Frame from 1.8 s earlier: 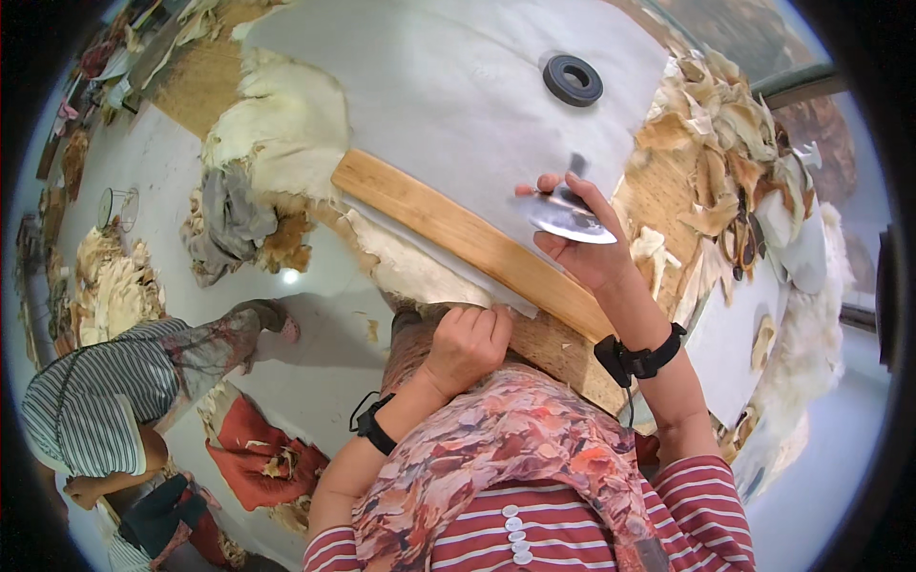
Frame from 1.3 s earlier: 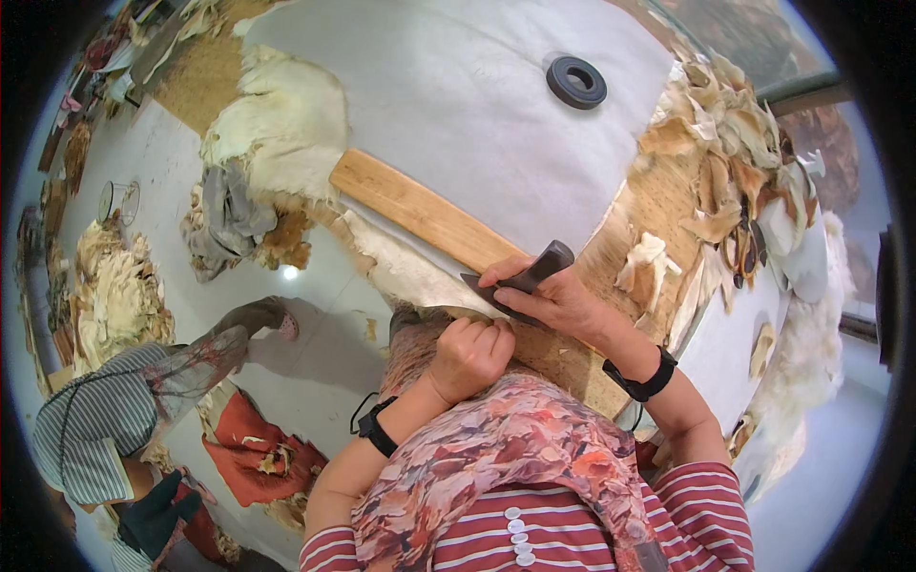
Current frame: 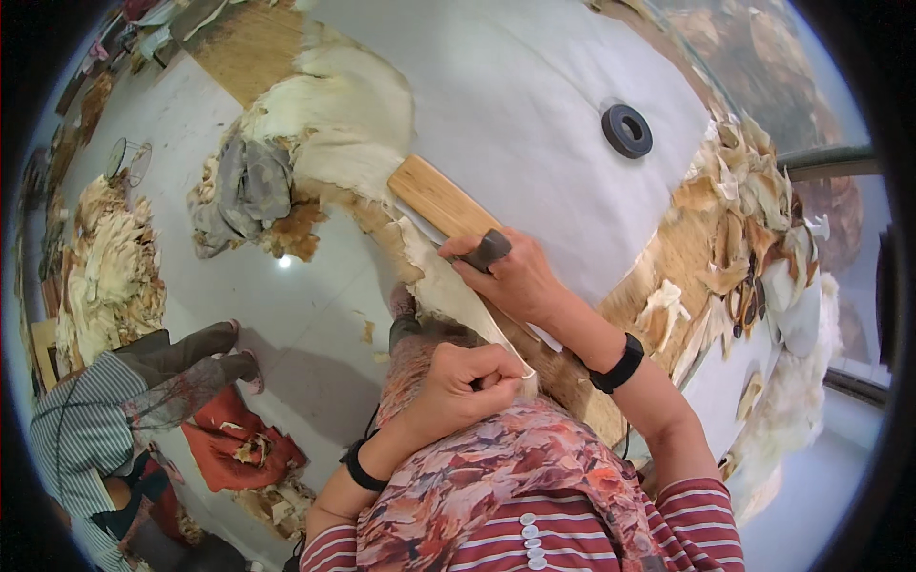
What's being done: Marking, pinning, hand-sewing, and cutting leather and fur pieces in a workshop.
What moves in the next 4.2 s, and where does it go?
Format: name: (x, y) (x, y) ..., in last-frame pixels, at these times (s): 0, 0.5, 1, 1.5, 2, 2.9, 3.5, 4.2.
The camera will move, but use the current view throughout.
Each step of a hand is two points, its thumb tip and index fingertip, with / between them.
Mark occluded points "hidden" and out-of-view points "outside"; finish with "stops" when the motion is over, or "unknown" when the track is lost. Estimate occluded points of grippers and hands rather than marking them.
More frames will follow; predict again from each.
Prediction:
black-handled crescent knife: (479, 259) (492, 245) (481, 243) (481, 257) (426, 212) (569, 281) (544, 297) (555, 261)
long wooden straightedge: (491, 257) (491, 257) (491, 257) (491, 257) (491, 257) (491, 257) (522, 289) (537, 242)
long cream and tan fur strip: (451, 297) (441, 273) (435, 270) (430, 266) (435, 276) (268, 100) (342, 33) (342, 33)
left hand: (514, 385)/(516, 381) (454, 293)/(448, 275) (448, 296)/(446, 283) (447, 294)/(444, 285) (442, 301)/(438, 290) (226, 98)/(221, 78) (405, 165)/(423, 126) (376, 149)/(392, 113)
right hand: (465, 268)/(452, 253) (478, 247)/(468, 230) (454, 254)/(447, 237) (460, 267)/(452, 249) (411, 219)/(400, 205) (550, 279)/(579, 283) (526, 301)/(554, 280) (554, 258)/(582, 249)

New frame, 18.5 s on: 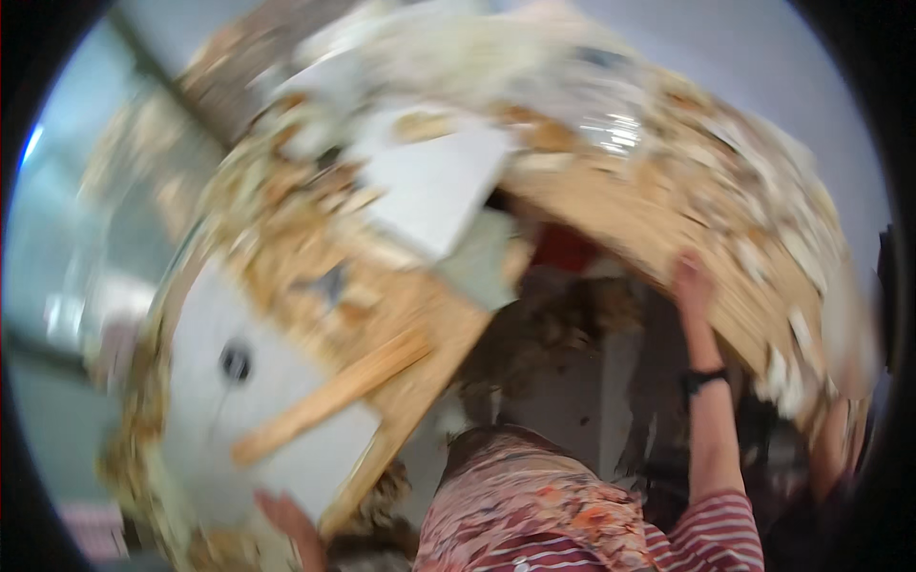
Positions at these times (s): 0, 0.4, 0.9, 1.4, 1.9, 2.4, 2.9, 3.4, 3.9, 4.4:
black-handled crescent knife: (326, 285) (326, 285) (327, 270) (334, 268) (296, 270) (344, 390) (345, 397) (306, 368) (338, 403) (302, 406)
long wooden straightedge: (338, 393) (338, 393) (338, 393) (338, 393) (338, 393) (333, 401) (326, 406) (261, 403) (330, 447) (309, 463)
large white pattern sheet: (243, 400) (243, 400) (243, 400) (243, 400) (243, 400) (243, 400) (244, 438) (236, 452) stops
left hand: (285, 496)/(261, 494) (295, 503)/(266, 501) (297, 494)/(266, 494) (325, 562)/(307, 561) (328, 530)/(310, 521) (348, 499)/(326, 493) (357, 481)/(341, 473) (310, 475)/(308, 480) (390, 459)/(377, 459) (386, 436)/(374, 439)
right hand: (674, 257)/(673, 255) (493, 299)/(490, 288) (330, 281)/(331, 266) (330, 276)/(337, 258) (296, 287)/(302, 262) (351, 407)/(336, 379) (350, 412)/(333, 383) (315, 391)/(299, 362) (345, 414)/(322, 401) (284, 420)/(297, 425)

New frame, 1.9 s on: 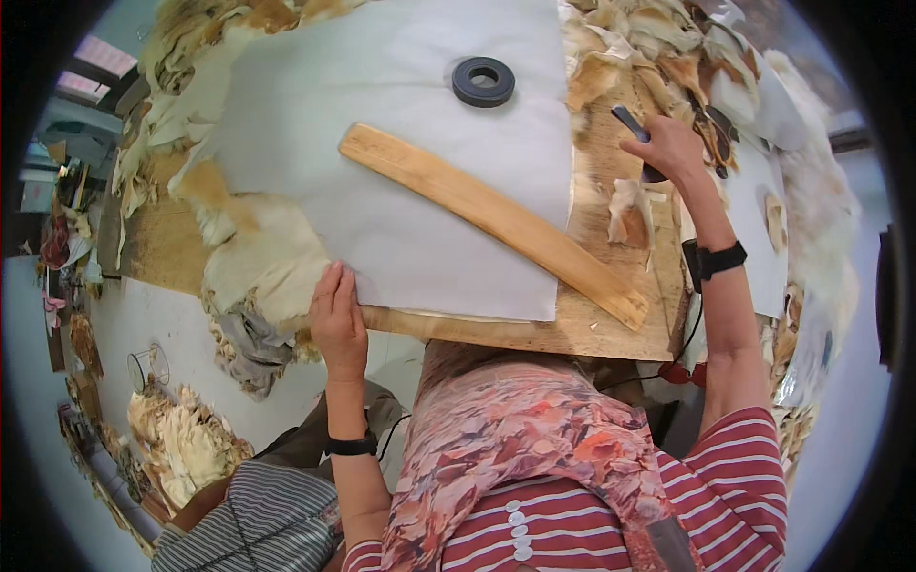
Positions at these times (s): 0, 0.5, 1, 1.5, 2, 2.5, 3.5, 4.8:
black-handled crescent knife: (641, 140) (556, 250) (544, 251) (594, 216) (540, 251) (549, 229) (543, 271) (541, 250)
long wooden straightedge: (501, 217) (501, 220) (496, 216) (490, 145) (467, 252) (466, 261) stops
large white pattern sheet: (408, 140) (408, 140) (405, 136) (390, 134) (405, 126) stops
tiny triangular leather scrap: hidden hidden hidden hidden hidden hidden (533, 306) (592, 337)
left hand: (348, 297)/(348, 273) (420, 308)/(415, 283) (453, 310)/(457, 292) (422, 250)/(416, 251) (506, 338)/(504, 327) (527, 319)/(520, 310) (528, 320)/(525, 321) (548, 328)/(532, 328)
right hand: (625, 145)/(648, 144) (543, 268)/(564, 236) (533, 266)/(554, 232) (574, 239)/(591, 200) (534, 266)/(534, 230) (520, 211)/(519, 230) (551, 295)/(535, 293) (542, 271)/(525, 271)

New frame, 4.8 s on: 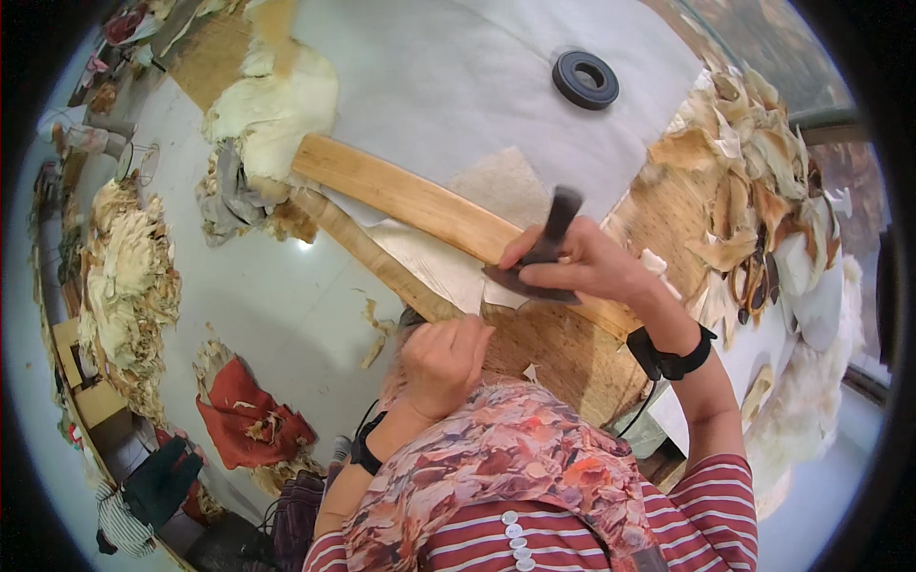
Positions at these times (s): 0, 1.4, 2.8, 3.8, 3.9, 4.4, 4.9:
black-handled crescent knife: (538, 259) (560, 192) (699, 223) stops
tan and cream fur scrap: hidden hidden (721, 307) (741, 332) (727, 351) (721, 351) (714, 352)
golden brown fur scrap: hidden hidden (756, 282) (756, 282) (756, 282) (746, 270) (788, 303)
left hand: (495, 337)/(480, 326) (491, 369)/(487, 366) (402, 287)/(409, 282) (423, 272)/(435, 264) (434, 273)/(449, 265) (471, 276)/(475, 240) (470, 283)/(473, 245)
right hand: (525, 279)/(509, 268) (557, 181)/(543, 183) (652, 333)/(661, 338) (746, 364)/(735, 362) (733, 371)/(726, 372) (720, 259)/(721, 265) (772, 314)/(762, 314)

